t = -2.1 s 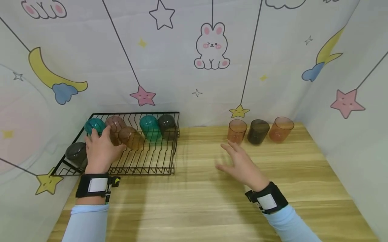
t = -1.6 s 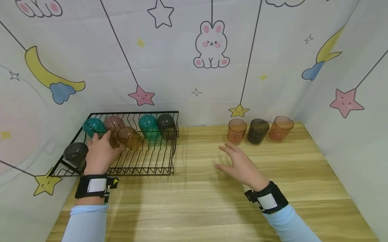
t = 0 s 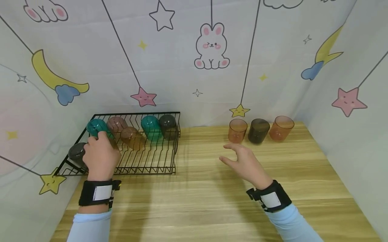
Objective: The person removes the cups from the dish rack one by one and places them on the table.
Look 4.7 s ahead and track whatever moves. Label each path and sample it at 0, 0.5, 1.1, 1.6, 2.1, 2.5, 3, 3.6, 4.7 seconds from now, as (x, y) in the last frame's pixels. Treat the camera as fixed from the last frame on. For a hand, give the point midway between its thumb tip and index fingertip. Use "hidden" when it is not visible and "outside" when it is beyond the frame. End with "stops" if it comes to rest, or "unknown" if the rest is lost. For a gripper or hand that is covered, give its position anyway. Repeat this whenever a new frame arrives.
amber translucent cup: (112, 143) (125, 138) (170, 140) (194, 143) (198, 140) (203, 140) (205, 143) (207, 145) (205, 148)
left hand: (108, 143) (124, 133) (168, 136) (188, 142) (190, 142) (193, 143) (197, 147) (202, 151) (203, 154)
right hand: (218, 151) (219, 149) (220, 149) (218, 149) (216, 149) (213, 146) (213, 144) (213, 140) (205, 143)

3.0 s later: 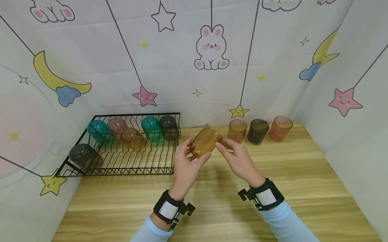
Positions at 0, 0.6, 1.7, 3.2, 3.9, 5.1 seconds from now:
amber translucent cup: (206, 141) (207, 142) (205, 146) (216, 130) stops
left hand: (198, 145) (202, 150) (203, 152) (199, 154) (201, 156) (118, 134)
right hand: (213, 142) (213, 138) (205, 142) (214, 128) (215, 128) (221, 143)

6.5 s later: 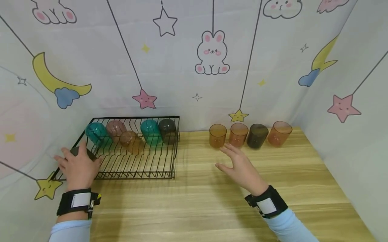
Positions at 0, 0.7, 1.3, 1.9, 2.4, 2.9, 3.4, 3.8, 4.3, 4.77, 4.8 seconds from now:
dark gray translucent cup: (84, 155) (87, 157) (110, 146) (155, 146) (183, 152) (196, 151) (203, 145) (206, 145) (205, 148) stops
left hand: (92, 148) (89, 151) (110, 137) (152, 139) (178, 146) (188, 149) (191, 146) (194, 147) (195, 150) (200, 154) (201, 154)
right hand: (214, 155) (215, 155) (215, 153) (214, 153) (213, 154) (213, 154) (213, 153) (213, 151) (213, 147) (210, 144) (210, 145)

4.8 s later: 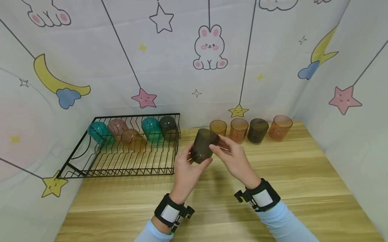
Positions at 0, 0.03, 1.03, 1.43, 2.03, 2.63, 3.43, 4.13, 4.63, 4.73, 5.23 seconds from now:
dark gray translucent cup: (204, 145) (204, 145) (204, 150) (200, 146) (195, 137) (192, 132) stops
left hand: (200, 150) (201, 150) (201, 156) (195, 154) (175, 145) (169, 148) (160, 147) (130, 131) (135, 132) (135, 133) (136, 137)
right hand: (210, 140) (209, 140) (203, 145) (201, 143) (194, 135) (192, 131) (195, 132) (209, 148) (213, 153) stops

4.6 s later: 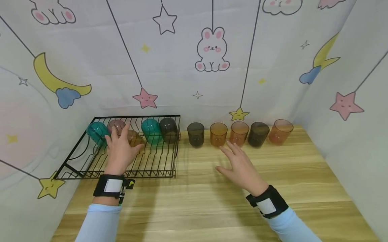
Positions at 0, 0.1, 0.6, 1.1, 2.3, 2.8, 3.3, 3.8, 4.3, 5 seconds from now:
amber translucent cup: (135, 141) (135, 141) (136, 141) (133, 143) (169, 141) (193, 150) (204, 151) (207, 153) (208, 153) (209, 156)
left hand: (134, 133) (134, 134) (136, 138) (133, 140) (165, 143) (188, 153) (196, 156) (199, 156) (199, 157) (202, 159)
right hand: (214, 156) (215, 157) (214, 159) (215, 159) (220, 154) (217, 152) (213, 152) (214, 151) (217, 146) (211, 148)

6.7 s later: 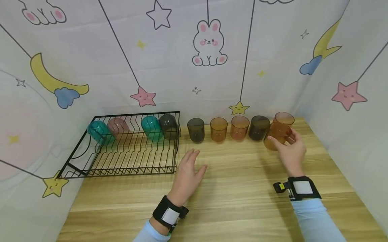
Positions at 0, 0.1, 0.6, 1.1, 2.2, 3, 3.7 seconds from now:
amber translucent cup: (276, 136) (279, 136) (288, 138) stops
right hand: (274, 132) (277, 132) (285, 134) (286, 134) (229, 144) (212, 157) (212, 158)

